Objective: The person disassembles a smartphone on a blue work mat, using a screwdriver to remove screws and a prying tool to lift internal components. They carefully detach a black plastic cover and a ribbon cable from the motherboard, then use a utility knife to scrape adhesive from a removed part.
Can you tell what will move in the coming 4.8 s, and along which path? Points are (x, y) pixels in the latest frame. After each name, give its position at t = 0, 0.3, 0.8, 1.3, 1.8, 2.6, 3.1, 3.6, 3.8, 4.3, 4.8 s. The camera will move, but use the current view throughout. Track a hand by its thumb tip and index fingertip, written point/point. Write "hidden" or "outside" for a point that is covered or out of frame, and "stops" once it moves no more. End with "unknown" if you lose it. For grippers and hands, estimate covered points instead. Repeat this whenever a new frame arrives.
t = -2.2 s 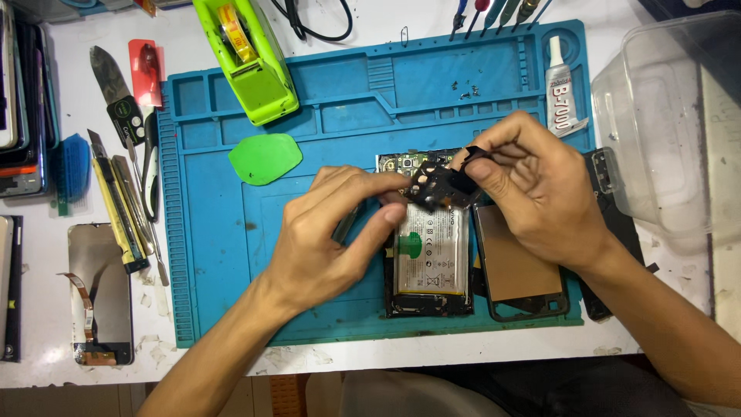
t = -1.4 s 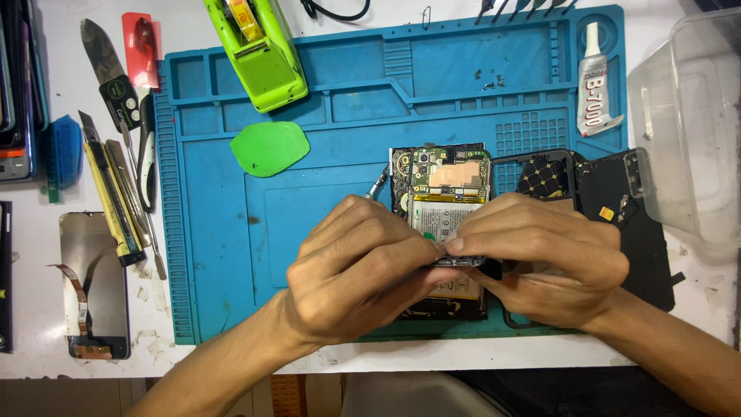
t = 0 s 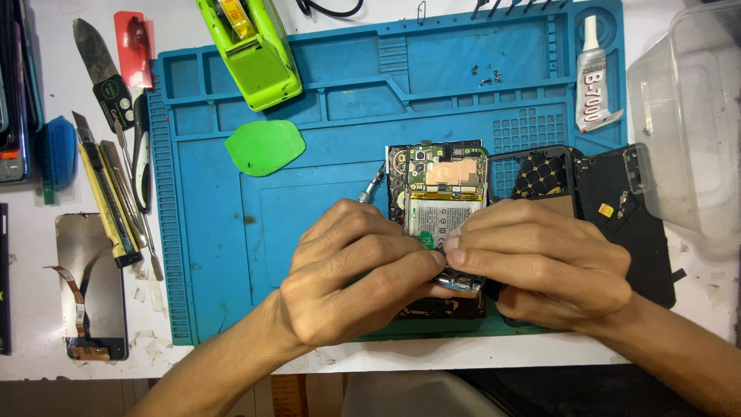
black motherboard cover with film flap: (459, 276) (458, 276) (461, 282) (461, 280) (477, 256) (451, 210) (467, 256) (468, 277) (474, 282) (477, 282) (480, 290)
left hand: (453, 281)/(439, 263) (452, 284)/(441, 261) (450, 288)/(444, 259) (457, 298)/(455, 275) (440, 282)/(421, 272) (434, 244)/(424, 239) (418, 272)/(431, 257) (426, 288)/(442, 279) (424, 295)/(442, 283) (431, 292)/(443, 286) (435, 298)/(445, 302)
right hand: (464, 267)/(452, 253) (480, 266)/(459, 255) (460, 268)/(459, 263) (479, 291)/(458, 259) (480, 260)/(487, 269) (454, 244)/(497, 145) (458, 252)/(456, 246) (462, 255)/(456, 271) (461, 272)/(458, 276) (451, 277)/(459, 274) (454, 281)/(457, 284)

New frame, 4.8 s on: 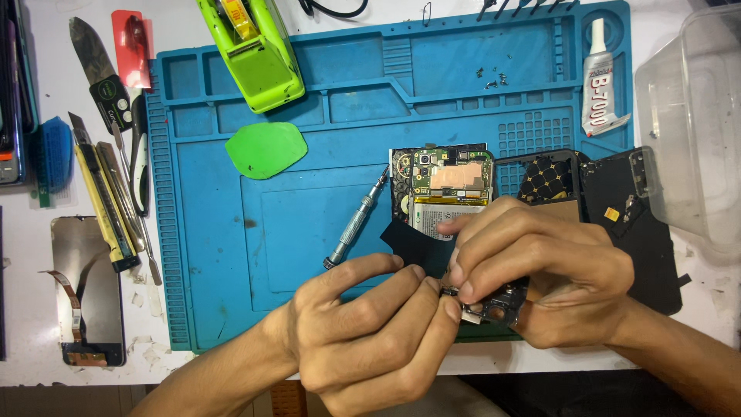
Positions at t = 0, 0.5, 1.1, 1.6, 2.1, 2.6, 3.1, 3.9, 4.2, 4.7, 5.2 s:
black motherboard cover with film flap: (489, 301) (491, 311) (498, 314) (489, 289) (480, 239) (501, 197) (505, 196) (517, 187) (523, 189) (520, 197) (517, 198)
silver precision knife tool: (357, 220) (357, 220) (357, 220) (357, 220) (359, 210) (421, 240) (426, 235) (444, 230) (448, 228) (449, 231) (443, 245)
left hand: (443, 310)/(453, 312) (445, 317)/(459, 316) (455, 313)/(454, 322) (448, 309)/(438, 288) (356, 219)/(335, 224) (408, 255)/(384, 258) (417, 252)/(393, 252) (428, 242)/(417, 240) (440, 249)/(417, 241) (448, 251)/(424, 249) (450, 257)/(434, 232)
right hand: (461, 290)/(464, 294) (464, 307)/(467, 306) (463, 309)/(472, 312) (441, 303)/(463, 286) (453, 249)/(466, 239) (475, 200)/(486, 185) (479, 197)/(491, 183) (497, 177)/(510, 167) (500, 176)/(516, 169) (495, 185)/(510, 179) (494, 184)/(508, 180)

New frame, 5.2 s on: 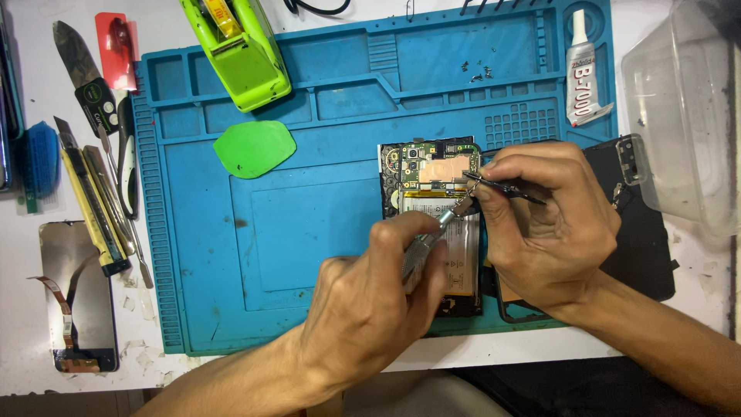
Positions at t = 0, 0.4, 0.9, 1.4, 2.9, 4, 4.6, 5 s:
black motherboard cover with film flap: (504, 188) (508, 186) (509, 189) (512, 191) (491, 265) (464, 212) (449, 193) (436, 172)
silver precision knife tool: (431, 235) (433, 232) (431, 236) (432, 234) (407, 274) (377, 213) (359, 198) (359, 170)
left hand: (440, 249)/(423, 223) (437, 245)/(422, 231) (450, 254)/(420, 207) (442, 248)/(429, 198) (445, 265)/(440, 235) (417, 220)/(420, 224) (399, 205)/(396, 212) (373, 183)/(365, 183)
right hand: (481, 174)/(494, 170) (484, 173)/(502, 169) (486, 177)/(503, 170) (490, 180)/(505, 173) (481, 249)/(469, 243) (443, 229)/(449, 202) (434, 215)/(435, 168) (441, 168)/(438, 145)

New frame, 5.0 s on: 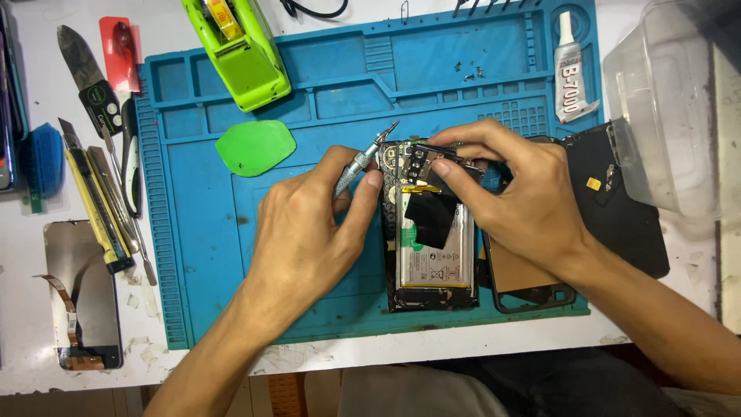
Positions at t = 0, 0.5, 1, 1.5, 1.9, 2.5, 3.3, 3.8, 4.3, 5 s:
black motherboard cover with film flap: (432, 167) (440, 167) (446, 166) (444, 166) (444, 165) (439, 164) (424, 185) stops
silver precision knife tool: (359, 164) (387, 162) (386, 153) (390, 158) (387, 155) (384, 157) (338, 188) (340, 194) (367, 157) (372, 159)
opened smartphone with silver battery: (434, 227) (434, 227) (434, 227) (434, 227) (434, 227) (435, 226) (418, 245) stops
black phone back housing with brown panel: (520, 249) (520, 249) (520, 249) (520, 249) (581, 244) (567, 239) (552, 197) stops
left hand: (372, 177)/(364, 178) (412, 187)/(408, 138) (416, 173)/(415, 141) (420, 176)/(417, 136) (414, 175)/(405, 140) (410, 172)/(409, 141) (362, 185)/(355, 188) (362, 190)/(355, 195) (401, 177)/(398, 151) (398, 178)/(388, 161)
right hand: (436, 163)/(433, 141) (464, 194)/(451, 134) (473, 180)/(468, 151) (484, 212)/(478, 136) (489, 198)/(487, 117) (463, 171)/(465, 153) (466, 198)/(406, 197) (477, 207)/(403, 200) (482, 200)/(416, 192) (445, 208)/(426, 175)

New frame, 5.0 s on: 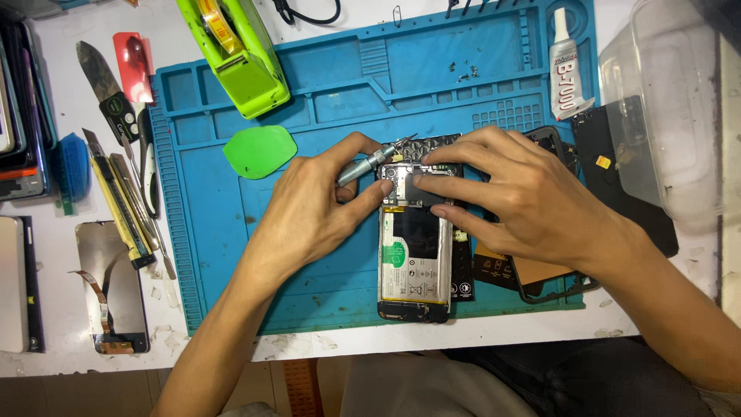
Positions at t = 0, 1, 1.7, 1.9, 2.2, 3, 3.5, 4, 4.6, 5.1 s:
black motherboard cover with film flap: (415, 189) (414, 187) (414, 188) (412, 189) (412, 189) (413, 190) (416, 189) (416, 190) (441, 194) (443, 195)
silver precision knife tool: (365, 166) (364, 161) (357, 163) (356, 165) (352, 165) (356, 166) (333, 201) (360, 197) hidden hidden
left hand: (389, 184)/(381, 167) (389, 183)/(382, 168) (378, 186)/(374, 167) (375, 182)/(371, 165) (375, 185)/(368, 173) (384, 186)/(365, 172) (347, 195)/(324, 215) (354, 198)/(327, 214) (353, 183)/(373, 231) (372, 186)/(385, 198)
right hand: (435, 211)/(416, 180) (438, 204)/(435, 173) (436, 209)/(392, 196) (435, 209)/(388, 197) (436, 205)/(387, 201) (437, 234)/(388, 204) (441, 234)/(385, 202) (436, 238)/(385, 203) (440, 253)/(425, 228) (442, 253)/(420, 227)

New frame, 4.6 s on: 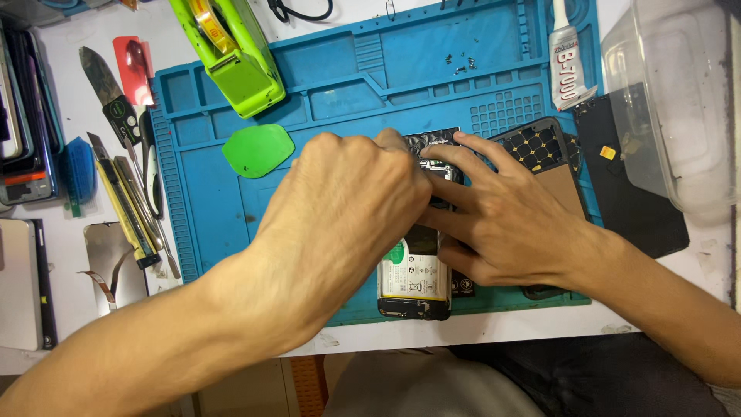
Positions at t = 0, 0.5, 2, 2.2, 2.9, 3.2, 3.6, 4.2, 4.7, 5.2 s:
left hand: (347, 176)/(367, 223) (365, 178)/(380, 190) (363, 177)/(380, 189) (355, 181)/(357, 219) (373, 183)/(371, 197) (352, 186)/(383, 180) (381, 185)/(401, 188) (356, 181)/(347, 204) (380, 173)/(385, 191) (361, 180)/(382, 195)
right hand: (437, 245)/(422, 220) (440, 245)/(417, 219) (438, 247)/(413, 218) (437, 245)/(412, 212) (438, 245)/(424, 221) (437, 245)/(408, 215) (438, 241)/(430, 223) (436, 243)/(403, 211) (440, 243)/(428, 221) (440, 245)/(425, 217)

